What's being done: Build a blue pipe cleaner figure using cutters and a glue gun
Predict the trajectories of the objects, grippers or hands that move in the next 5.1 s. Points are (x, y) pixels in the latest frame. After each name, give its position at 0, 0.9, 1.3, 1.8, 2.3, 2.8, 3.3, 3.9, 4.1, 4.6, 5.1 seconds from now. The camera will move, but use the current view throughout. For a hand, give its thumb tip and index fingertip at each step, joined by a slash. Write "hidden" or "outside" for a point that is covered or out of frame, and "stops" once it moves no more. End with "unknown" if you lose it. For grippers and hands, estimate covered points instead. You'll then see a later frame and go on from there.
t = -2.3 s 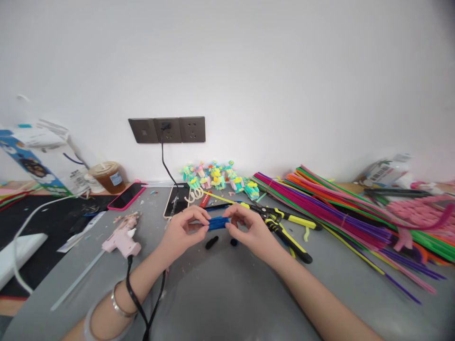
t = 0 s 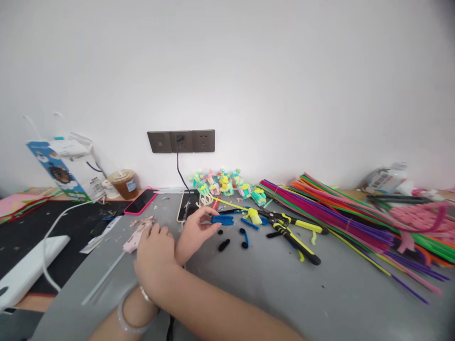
blue pipe cleaner bundle: (223, 220) (219, 215) (217, 213) (210, 211) (209, 212) (209, 208) stops
pink hot glue gun: (137, 238) (231, 181) (264, 205) (247, 214) (245, 215) (248, 213) (251, 210) (257, 208) (253, 211) (248, 214) (252, 210)
right hand: (148, 244)/(149, 227) (221, 198)/(224, 206) (259, 210)/(245, 212) (246, 222)/(236, 231) (243, 224)/(237, 235) (246, 221)/(240, 235) (247, 219)/(243, 234) (251, 217)/(243, 225) (248, 221)/(240, 228) (245, 223)/(240, 233) (247, 219)/(244, 233)

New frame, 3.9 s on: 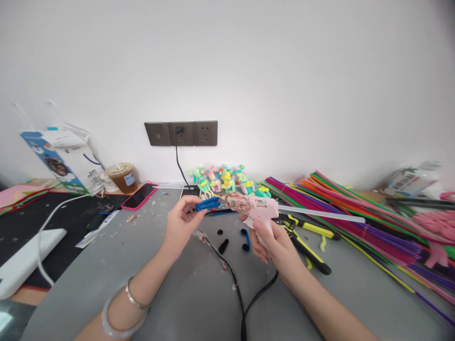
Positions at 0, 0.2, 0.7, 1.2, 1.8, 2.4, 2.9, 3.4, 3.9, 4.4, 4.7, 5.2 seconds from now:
blue pipe cleaner bundle: (208, 204) (209, 207) (209, 210) (209, 206) (208, 204) (209, 204) (208, 204) (209, 204) (215, 209) (223, 223) stops
pink hot glue gun: (260, 209) (256, 213) (250, 216) (255, 212) (259, 209) (257, 210) (262, 210) (259, 210) (256, 201) (129, 224) (134, 234) (142, 234)
left hand: (206, 210)/(200, 204) (208, 212)/(204, 207) (211, 215)/(207, 209) (208, 211)/(203, 206) (206, 210)/(201, 205) (206, 211)/(201, 206) (206, 210)/(200, 204) (206, 210)/(200, 205) (212, 213)/(207, 208) (221, 226)/(219, 220) stops
right hand: (253, 219)/(244, 226) (250, 224)/(240, 230) (246, 226)/(241, 236) (249, 222)/(244, 235) (251, 220)/(249, 232) (250, 221)/(248, 234) (254, 219)/(251, 232) (251, 219)/(248, 233) (254, 213)/(242, 216) (141, 236)/(138, 215) (147, 235)/(141, 221) (250, 220)/(247, 222)

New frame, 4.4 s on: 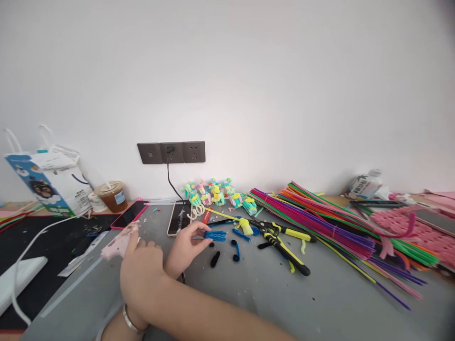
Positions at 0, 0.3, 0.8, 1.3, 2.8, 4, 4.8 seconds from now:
pink hot glue gun: (121, 244) (127, 254) (136, 254) stops
folded blue pipe cleaner piece: (241, 235) (241, 235) (245, 234) (249, 233) (244, 207) (217, 228) hidden
right hand: (133, 257)/(130, 234) (140, 254)/(133, 240) (240, 231)/(237, 233) (239, 225)/(241, 221) (252, 207)/(252, 207) (229, 229)/(230, 232) (228, 231)/(227, 237)

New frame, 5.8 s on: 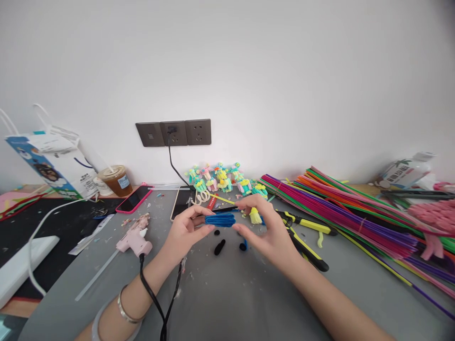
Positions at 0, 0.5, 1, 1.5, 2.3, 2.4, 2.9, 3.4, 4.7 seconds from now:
left hand: (215, 225)/(211, 218) (217, 226)/(215, 216) (214, 222)/(214, 218) (213, 222)/(214, 217) (214, 224)/(211, 212) (214, 225)/(209, 209) (212, 219)/(207, 207) (216, 224)/(213, 220) (217, 227)/(214, 218)
right hand: (234, 221)/(236, 211) (229, 226)/(227, 218) (227, 229)/(225, 217) (227, 228)/(224, 217) (227, 227)/(227, 207) (227, 227)/(227, 207) (229, 229)/(225, 217) (231, 228)/(228, 224) (232, 232)/(230, 229)

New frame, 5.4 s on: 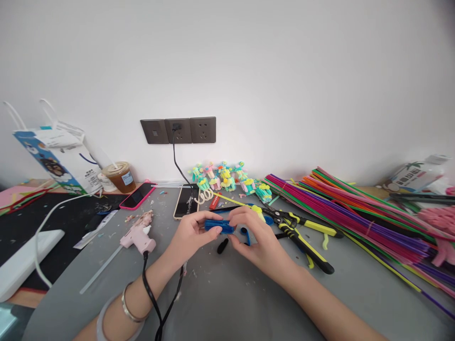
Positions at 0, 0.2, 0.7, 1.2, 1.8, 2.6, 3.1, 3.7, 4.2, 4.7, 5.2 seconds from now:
folded blue pipe cleaner piece: hidden hidden hidden hidden (268, 220) (268, 220) (275, 215) (252, 209) (242, 216) (239, 214) (239, 211)
left hand: (223, 228)/(222, 220) (222, 227)/(221, 219) (223, 232)/(219, 215) (222, 235)/(217, 213) (222, 232)/(215, 213) (221, 229)/(215, 213) (221, 228)/(216, 212) (222, 230)/(217, 212) (224, 228)/(218, 219) (223, 225)/(217, 216) (223, 231)/(223, 222)
right hand: (233, 233)/(231, 229) (229, 234)/(231, 216) (227, 233)/(221, 224) (227, 233)/(221, 228) (291, 223)/(304, 227) (295, 237)/(298, 234) (276, 214)/(265, 199) (257, 209)/(253, 208) (246, 214)/(241, 211) (242, 217)/(235, 213) (245, 211)/(238, 218)

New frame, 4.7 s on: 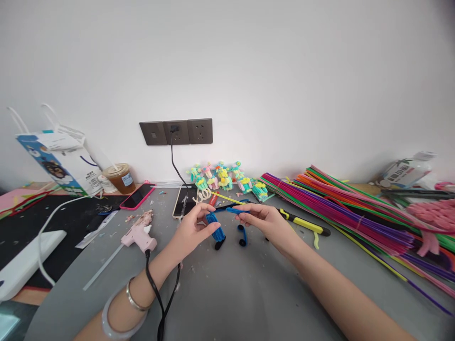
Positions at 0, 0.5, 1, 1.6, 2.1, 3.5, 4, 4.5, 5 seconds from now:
folded blue pipe cleaner piece: (236, 211) (236, 209) (235, 207) (238, 204) (239, 204) (225, 224) (226, 227) (227, 225) (228, 223)
left hand: (219, 222)/(214, 213) (219, 228)/(220, 219) (220, 229)/(223, 219) (218, 226)/(221, 215) (217, 227)/(222, 217) (222, 230)/(217, 218) (222, 232)/(222, 221) (220, 232)/(225, 218) (219, 229)/(223, 215)
right hand: (238, 213)/(232, 211) (240, 208)/(234, 215) (242, 207)/(236, 205) (247, 204)/(237, 201) (249, 204)/(252, 209) (230, 222)/(230, 228) (230, 225)/(230, 232) (231, 223)/(230, 228) (232, 222)/(232, 227)

